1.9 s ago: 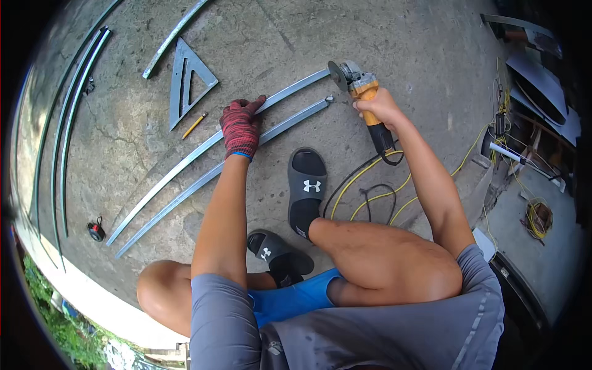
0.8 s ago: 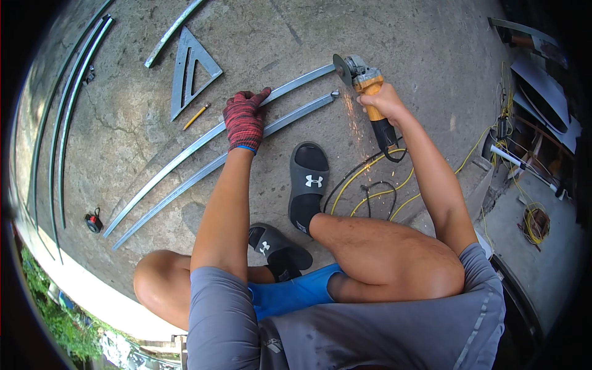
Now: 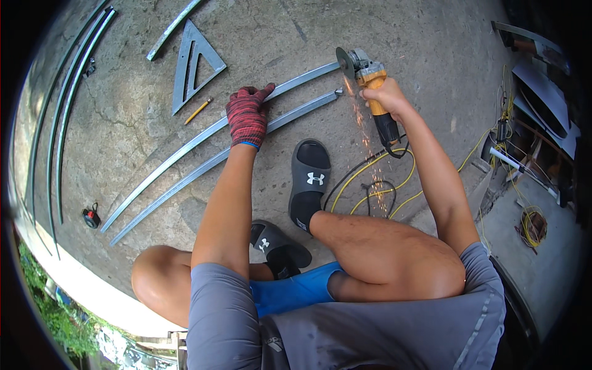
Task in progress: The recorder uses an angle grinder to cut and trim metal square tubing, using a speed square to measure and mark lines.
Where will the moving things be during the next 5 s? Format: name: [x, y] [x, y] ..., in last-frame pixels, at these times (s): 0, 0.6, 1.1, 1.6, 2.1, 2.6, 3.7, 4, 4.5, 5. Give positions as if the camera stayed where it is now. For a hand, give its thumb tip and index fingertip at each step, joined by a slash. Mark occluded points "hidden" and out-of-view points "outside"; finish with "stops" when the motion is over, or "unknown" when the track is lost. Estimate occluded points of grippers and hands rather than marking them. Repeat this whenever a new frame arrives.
orange angle grinder: [373, 81] [371, 79] [372, 81] [372, 80] [372, 80] [372, 82] [383, 100] [387, 108] [382, 117] [381, 124]
right hand: [362, 94]/[364, 92] [361, 92]/[364, 90] [361, 94]/[365, 93] [361, 94]/[364, 92] [361, 93]/[364, 91] [363, 96]/[366, 93] [374, 102]/[371, 97] [380, 111]/[374, 108] [374, 123]/[366, 119] [373, 128]/[366, 126]

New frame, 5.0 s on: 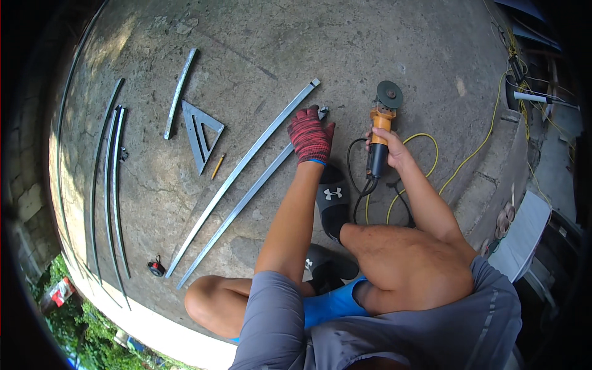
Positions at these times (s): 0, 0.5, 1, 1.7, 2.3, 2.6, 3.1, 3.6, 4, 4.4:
small steel offcut: [324, 110] [323, 110] [322, 111] [282, 135] hidden hidden hidden hidden hidden hidden
small steel offcut: [315, 82] [315, 82] [315, 82] [315, 82] [315, 82] [315, 82] [316, 81] [221, 115] [124, 175] [124, 175]
left hand: [333, 125]/[314, 108] [327, 112]/[313, 105] [327, 113]/[306, 105] [291, 132]/[280, 132] [132, 172]/[123, 183] [225, 125]/[212, 120] [321, 92]/[309, 81] [230, 114]/[219, 119] [136, 170]/[119, 180] [324, 151]/[299, 127]
right hand: [374, 127]/[371, 128] [371, 133]/[373, 134] [366, 135]/[374, 134] [366, 137]/[376, 134] [371, 135]/[378, 133] [372, 134]/[380, 131] [367, 138]/[380, 134] [369, 138]/[379, 135] [372, 135]/[378, 134] [368, 131]/[373, 126]

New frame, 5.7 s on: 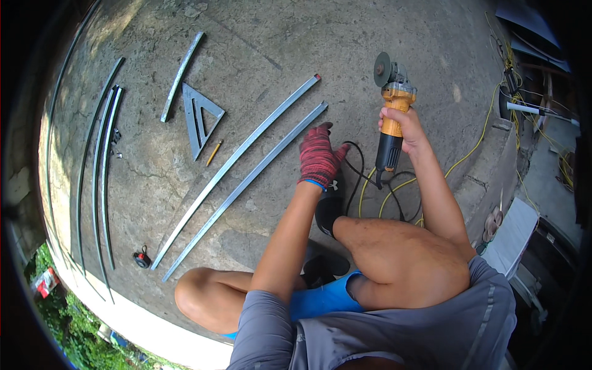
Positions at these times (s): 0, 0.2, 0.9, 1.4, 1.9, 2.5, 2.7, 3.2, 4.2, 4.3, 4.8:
orange angle grinder: [397, 102] [386, 99] [376, 98] [380, 101] [377, 102] [376, 99] [378, 99] [376, 99] [374, 102] [377, 102] [380, 98]
long square steel tube: [239, 190] [230, 194] [238, 185] [238, 187] [242, 186] [242, 186] [243, 186] [247, 184] [260, 180] [258, 180] [251, 200]
left hand: [344, 149]/[328, 123] [282, 142]/[276, 128] [293, 140]/[281, 128] [294, 141]/[282, 130] [296, 141]/[284, 131] [295, 141]/[284, 131] [295, 142]/[285, 131] [295, 142]/[283, 132] [292, 141]/[283, 133] [291, 142]/[282, 133] [272, 122]/[260, 108]
right hand: [384, 108]/[384, 106] [372, 109]/[376, 105] [379, 117]/[379, 100] [384, 117]/[383, 98] [382, 121]/[378, 100] [384, 117]/[380, 96] stops

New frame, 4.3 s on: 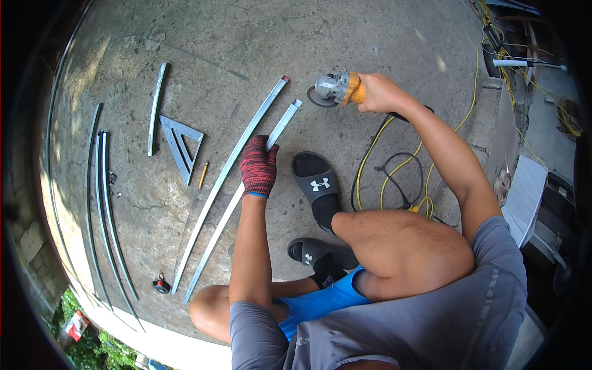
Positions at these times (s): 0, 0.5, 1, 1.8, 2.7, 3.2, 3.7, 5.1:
orange angle grinder: [354, 89] [358, 84] [338, 69] [340, 73] [346, 76] [344, 77] [355, 79] [354, 101]
long square steel tube: [235, 201] [222, 225] stops
left hand: [276, 148]/[266, 140] [255, 131]/[240, 120] [253, 138]/[246, 128] [257, 142]/[250, 132] [256, 143]/[250, 134] [256, 142]/[249, 134] [246, 134]/[238, 124] [364, 151]/[340, 136]
right hand: [364, 106]/[360, 88] [364, 102]/[364, 83] [349, 87]/[345, 67] [351, 91]/[348, 72] [353, 95]/[352, 77] [352, 95]/[350, 78] [358, 96]/[359, 81] [347, 118]/[346, 115]

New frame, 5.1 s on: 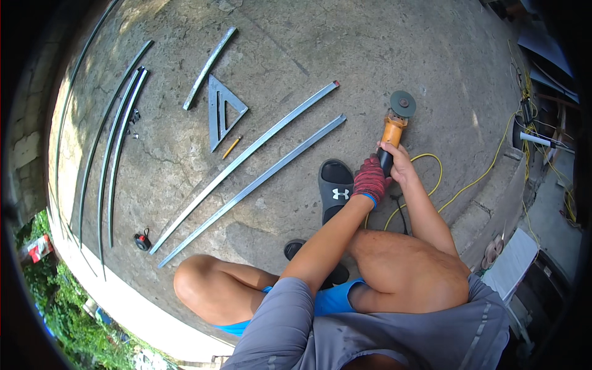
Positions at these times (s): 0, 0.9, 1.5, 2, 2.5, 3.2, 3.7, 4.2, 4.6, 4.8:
orange angle grinder: [394, 129] [395, 138] [390, 149] stops
long square steel tube: [236, 164] [236, 164] [219, 181] [195, 120] [131, 194] [236, 199] [218, 216] [246, 188] [251, 184] [248, 190]
long square steel tube: [248, 190] [235, 199] [195, 209] [146, 196] [121, 223] [216, 228] [196, 254] [224, 207] [230, 199] [235, 205]
left hand: [388, 178]/[370, 156] [242, 207]/[235, 199] [240, 171]/[234, 162] [199, 149]/[184, 140] [83, 210]/[92, 213] [217, 211]/[231, 214] [240, 201]/[226, 191] [247, 203]/[236, 191] [252, 203]/[246, 196] [258, 207]/[250, 198]
right hand: [383, 142]/[382, 139] [384, 162]/[392, 153] [399, 71]/[399, 64] [325, 67]/[320, 61] [280, 83]/[275, 75] [284, 122]/[280, 117] [284, 113]/[280, 110] [317, 122]/[317, 117] [343, 107]/[347, 105] [347, 123]/[351, 120]

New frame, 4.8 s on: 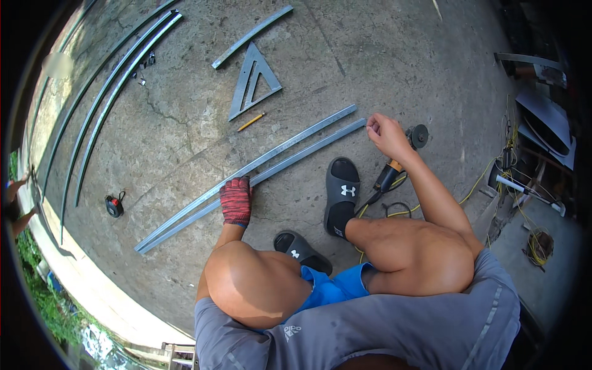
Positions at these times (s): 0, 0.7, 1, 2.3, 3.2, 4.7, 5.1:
long square steel tube: [246, 170] [244, 166] [233, 170] [256, 157] stops
metal speed square: [253, 82] [253, 82] [253, 82] [253, 82] [283, 66] [319, 128] [319, 128]
yellow pencil: [251, 122] [251, 122] [251, 122] [251, 122] hidden [256, 121] [311, 115]
left hand: [252, 190]/[245, 179] [234, 178]/[229, 169] [230, 181]/[227, 170] [243, 161]/[237, 147] [285, 93]/[281, 89] [250, 124]/[242, 120] [302, 123]/[298, 121]
right hand: [369, 128]/[372, 126] [378, 125]/[380, 124] [364, 133]/[367, 131] [374, 129]/[375, 127] [355, 135]/[351, 139] [372, 158]/[373, 153] [354, 152]/[353, 149]

